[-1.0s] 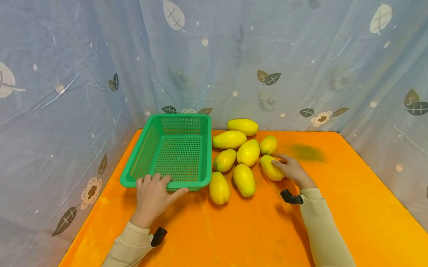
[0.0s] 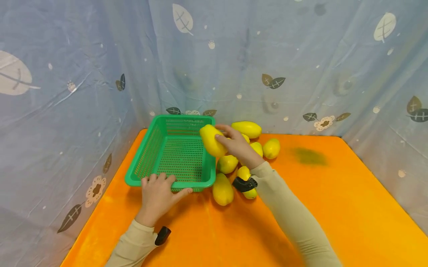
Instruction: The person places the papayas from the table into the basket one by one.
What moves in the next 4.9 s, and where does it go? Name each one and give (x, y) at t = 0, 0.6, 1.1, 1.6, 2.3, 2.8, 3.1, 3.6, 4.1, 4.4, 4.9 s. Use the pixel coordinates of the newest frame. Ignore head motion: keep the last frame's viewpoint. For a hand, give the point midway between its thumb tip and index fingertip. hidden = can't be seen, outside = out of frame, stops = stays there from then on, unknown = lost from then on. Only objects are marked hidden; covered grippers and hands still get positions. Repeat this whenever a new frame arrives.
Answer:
yellow papaya: (213, 140) (179, 171) (175, 171) stops
yellow papaya: (247, 182) (247, 182) (247, 182) (247, 182) (247, 182) (247, 182) (247, 181) (248, 178) (208, 138) (191, 155) (196, 163)
right hand: (216, 131) (180, 159) (188, 150) (272, 133) (290, 151) (262, 164) (249, 171) (251, 166) (213, 127) (191, 144) (192, 145)

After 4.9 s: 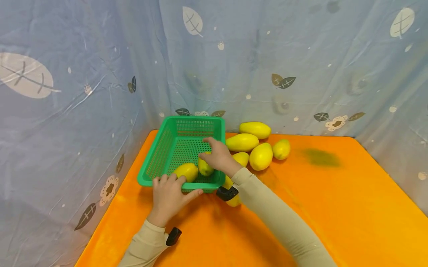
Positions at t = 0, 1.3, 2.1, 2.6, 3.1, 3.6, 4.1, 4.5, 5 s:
yellow papaya: (233, 194) (233, 194) (233, 189) (240, 181) (224, 142) (195, 157) (208, 141) stops
right hand: (202, 146) (293, 142) (231, 178) (240, 169) (227, 129) (196, 144) (195, 151) (223, 133) (290, 129)

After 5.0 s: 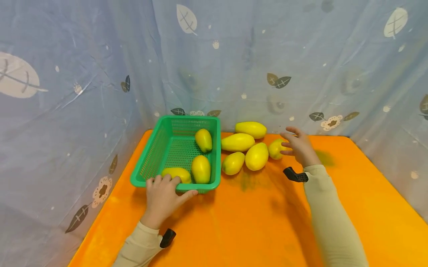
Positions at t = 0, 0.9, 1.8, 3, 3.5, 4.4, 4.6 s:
yellow papaya: (277, 149) (276, 149) (259, 127) (185, 136) stops
right hand: (286, 129) (284, 141) (264, 119) (237, 135) (293, 137) (281, 145) (272, 148)

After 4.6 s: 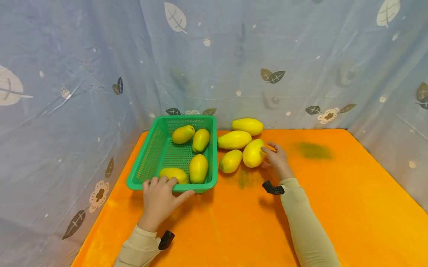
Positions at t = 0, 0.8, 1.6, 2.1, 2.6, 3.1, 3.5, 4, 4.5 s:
yellow papaya: (253, 153) (251, 146) (181, 151) (157, 161) stops
right hand: (268, 144) (265, 139) (203, 135) (214, 134) (272, 131) (267, 136) (248, 146) (235, 154) (237, 151)

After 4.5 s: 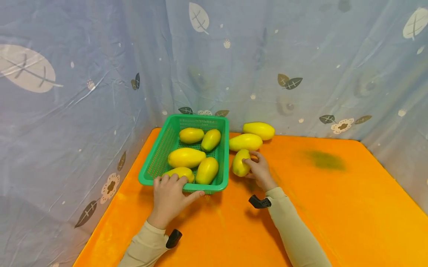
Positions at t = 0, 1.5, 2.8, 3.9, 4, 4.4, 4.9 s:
yellow papaya: (241, 162) (213, 154) stops
long yellow papaya: (246, 142) (246, 142) (244, 144) (252, 138) (253, 130) (223, 131) (197, 154)
right hand: (248, 154) (226, 132) (258, 136) (264, 127) (264, 120) (230, 116) (213, 128)

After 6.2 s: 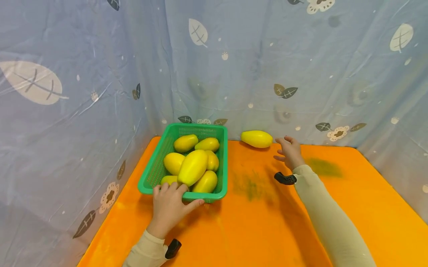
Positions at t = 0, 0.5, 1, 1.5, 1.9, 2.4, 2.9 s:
long yellow papaya: (257, 139) (257, 139) (256, 139) (256, 139) (255, 137) (254, 134) (218, 128)
right hand: (283, 137) (277, 136) (274, 134) (270, 136) unknown

